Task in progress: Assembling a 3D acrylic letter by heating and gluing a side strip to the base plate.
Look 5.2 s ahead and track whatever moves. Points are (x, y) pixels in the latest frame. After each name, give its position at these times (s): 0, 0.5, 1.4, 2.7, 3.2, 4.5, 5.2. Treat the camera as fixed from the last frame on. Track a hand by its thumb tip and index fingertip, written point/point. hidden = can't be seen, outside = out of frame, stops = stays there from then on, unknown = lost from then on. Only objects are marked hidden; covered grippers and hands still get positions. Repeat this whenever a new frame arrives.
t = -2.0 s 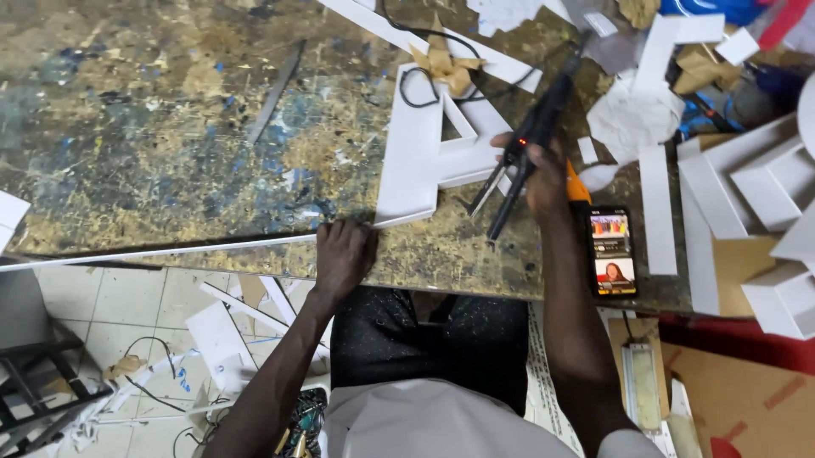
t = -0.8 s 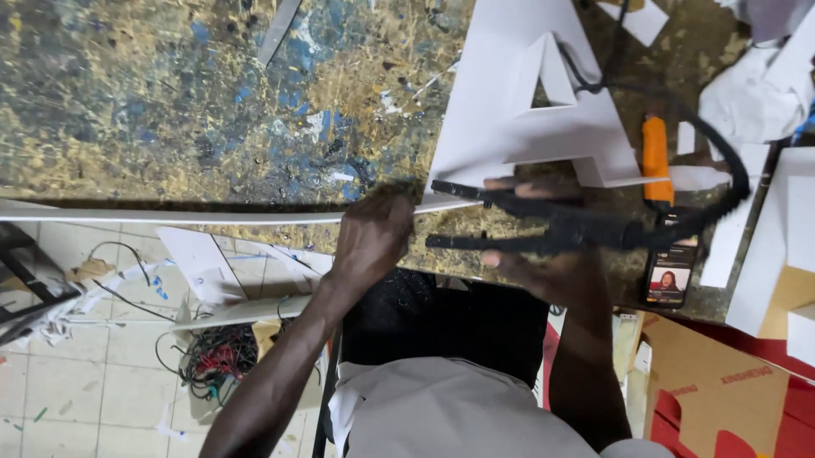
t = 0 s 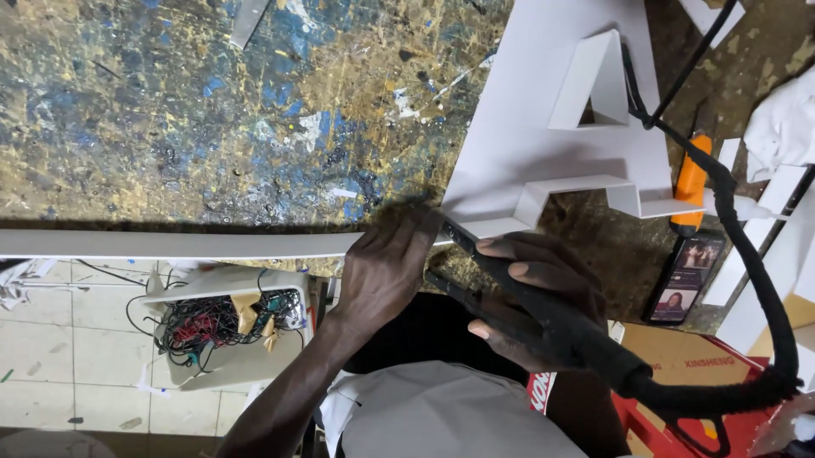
black hair straightener: (550, 318) (532, 319) (509, 327) (506, 340) (501, 321) (519, 353) (517, 344)
long white side strip: (216, 244) (215, 243) (214, 243) (147, 286) (142, 276) (172, 258) (170, 253)
left hand: (412, 247)/(438, 214) (405, 246)/(441, 206) (408, 236)/(441, 200) (427, 242)/(422, 229) (421, 232)/(418, 222) (422, 230)/(421, 217) (426, 232)/(431, 225)
right hand: (472, 323)/(500, 269) (470, 326)/(503, 274) (449, 334)/(480, 282) (473, 349)/(485, 285) (470, 335)/(482, 270) (472, 359)/(484, 307) (469, 354)/(481, 296)

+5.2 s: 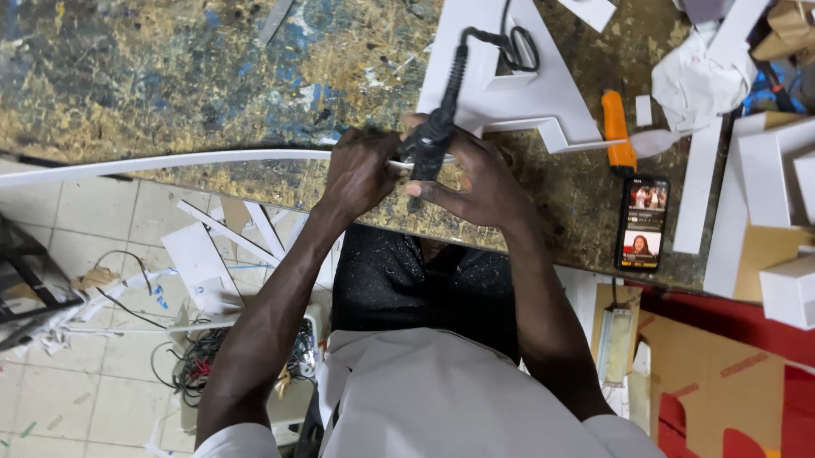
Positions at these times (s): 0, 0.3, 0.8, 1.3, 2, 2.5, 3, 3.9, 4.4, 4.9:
black hair straightener: (430, 146) (438, 143) (446, 148) (438, 143) (437, 143) (436, 153) (527, 77) outside stops
white acrylic letter A: (497, 83) (497, 83) (497, 83) (497, 83) (497, 83) (497, 83) (497, 83) (488, 78) (433, 82) (408, 81)
long white side strip: (204, 158) (188, 154) (186, 153) (185, 151) (167, 137) (182, 135) (215, 135) (187, 147) (175, 164) (233, 144)
left hand: (398, 168)/(399, 156) (400, 168)/(401, 153) (405, 170)/(406, 144) (404, 169)/(406, 153) (411, 169)/(402, 158) (405, 173)/(400, 158) (394, 174)/(409, 136) (382, 179)/(398, 165) (370, 207)/(380, 202) (408, 193)/(418, 184)
right hand: (410, 191)/(409, 131) (398, 191)/(403, 152) (413, 192)/(415, 120) (408, 187)/(405, 125) (414, 189)/(409, 136) (417, 197)/(416, 129) (468, 121)/(474, 98) (490, 79)/(519, 38) (455, 101)/(436, 62) (492, 147)/(486, 121)

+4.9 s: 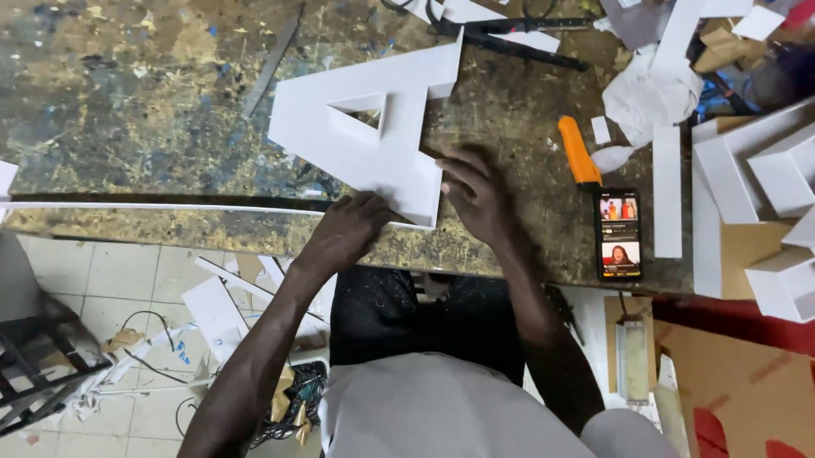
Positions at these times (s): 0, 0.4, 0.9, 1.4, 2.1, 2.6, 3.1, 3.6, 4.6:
long white side strip: (216, 207) (252, 181) (271, 168) (271, 180) (277, 194) (275, 187) (280, 174) (270, 172) (301, 157)
left hand: (380, 232)/(388, 223) (386, 223)/(400, 217) (416, 228)/(418, 223) (419, 240)/(423, 229) (446, 232)/(439, 233) (432, 240)/(434, 230) (423, 240)/(433, 233) (403, 221)/(410, 221) (422, 225)/(431, 223)
right hand: (445, 182)/(434, 161) (453, 228)/(444, 206) (450, 225)/(441, 203) (450, 221)/(439, 203) (454, 219)/(441, 194) (451, 222)/(440, 198) stops

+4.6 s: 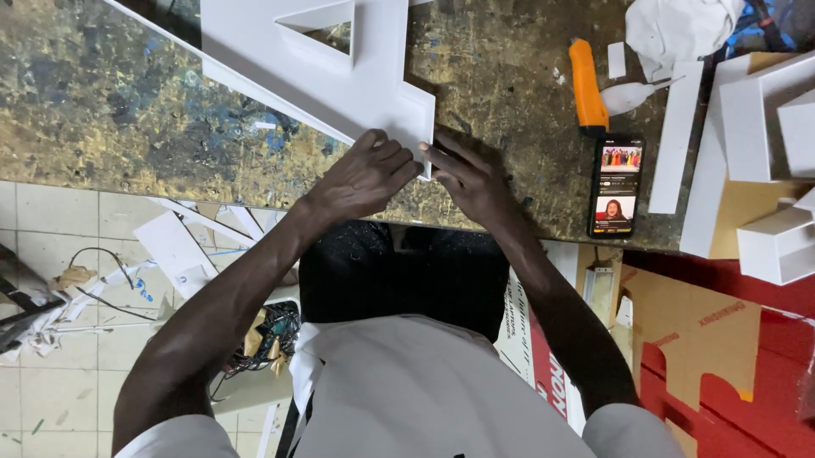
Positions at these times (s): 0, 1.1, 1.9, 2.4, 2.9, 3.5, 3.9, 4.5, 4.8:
white acrylic letter A: (334, 64) (345, 61) (341, 58) (336, 60) (325, 66) (328, 63) (334, 55) (347, 46) (344, 57)
long white side strip: (242, 79) (263, 92) (258, 93) (243, 89) (241, 88) (247, 86) (231, 99) (179, 63) (157, 66)
small white glue bottle: (627, 98) (627, 98) (580, 128) (506, 149) (436, 111) (510, 129) (538, 110) stops
left hand: (399, 173)/(410, 171) (405, 178)/(402, 174) (391, 184)/(409, 172) (398, 176)/(404, 172) (389, 173)/(390, 172) (391, 168)/(390, 164) (394, 174)/(392, 163) (415, 177)/(408, 154) (393, 182)/(383, 177)
right hand: (432, 170)/(423, 149) (549, 159)/(549, 145) (555, 138)/(601, 100) (486, 158)/(520, 120) (414, 121)/(416, 75) (494, 139)/(512, 109) (536, 130)/(567, 121) outside outside

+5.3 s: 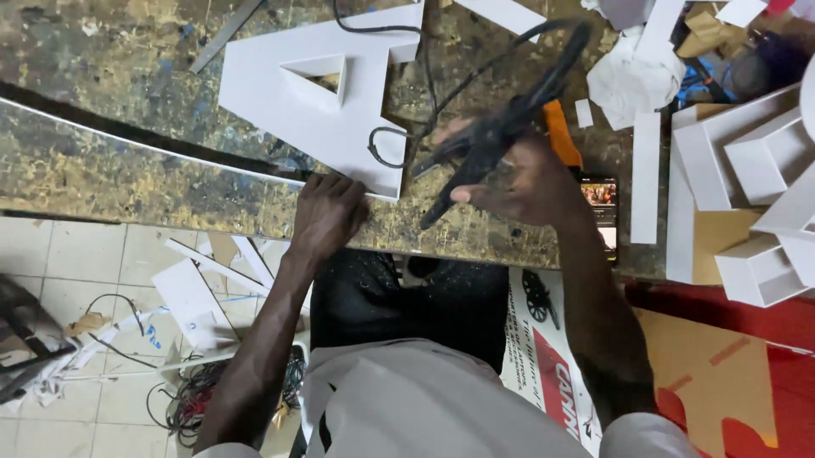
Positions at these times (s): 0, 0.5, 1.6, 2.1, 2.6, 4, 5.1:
black hair straightener: (484, 146) (424, 171) (433, 191) (433, 192) (436, 192) (447, 180) (449, 102)
long white side strip: (191, 158) (190, 163) (193, 184) (197, 180) (202, 174) (224, 156) (239, 123)
left hand: (364, 202)/(360, 197) (381, 200)/(377, 197) (391, 203)/(378, 200) (395, 202)/(384, 196) (396, 204)/(385, 198) (364, 185)/(369, 191) (355, 193)/(375, 189)
right hand: (450, 190)/(448, 156) (401, 215)/(384, 171) (400, 215)/(382, 175) (404, 217)/(387, 181) (403, 222)/(386, 182) (409, 219)/(397, 176) (411, 197)/(399, 173)

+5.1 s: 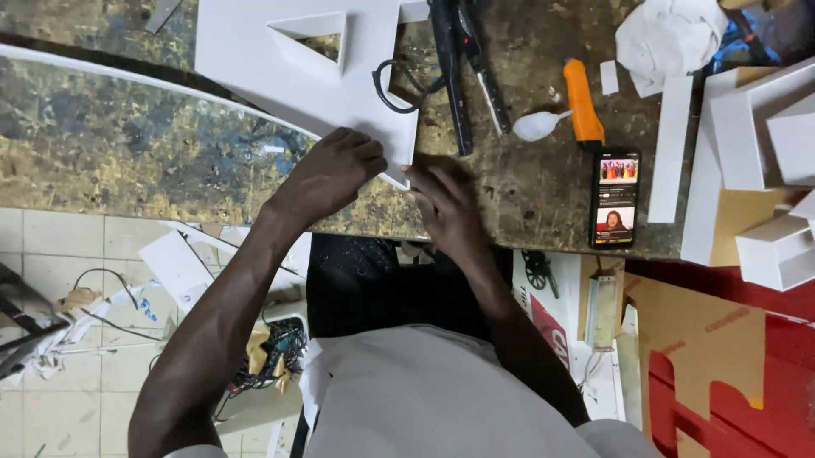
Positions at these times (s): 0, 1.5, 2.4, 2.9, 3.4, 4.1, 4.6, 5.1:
white acrylic letter A: (325, 70) (326, 88) (329, 89) (334, 95) (337, 93) (337, 96) (333, 96) (328, 92)
long white side strip: (210, 98) (257, 102) (260, 104) (269, 110) (268, 109) (272, 112) (268, 111) (260, 104)
small white glue bottle: (536, 125) (536, 125) (536, 125) (536, 125) (536, 125) (536, 125) (522, 95) (540, 92)
left hand: (349, 176)/(372, 170) (383, 180)/(389, 177) (387, 182)/(393, 178) (377, 181)/(391, 176) (372, 183)/(392, 171) (380, 181)/(379, 179) (381, 184)/(377, 181) (373, 191)/(378, 179)
right hand: (414, 185)/(401, 159) (409, 185)/(399, 172) (410, 182)/(408, 174) (416, 185)/(416, 158) (418, 204)/(427, 177) (427, 210)/(434, 181) (507, 131)/(565, 105) (521, 89)/(550, 82)

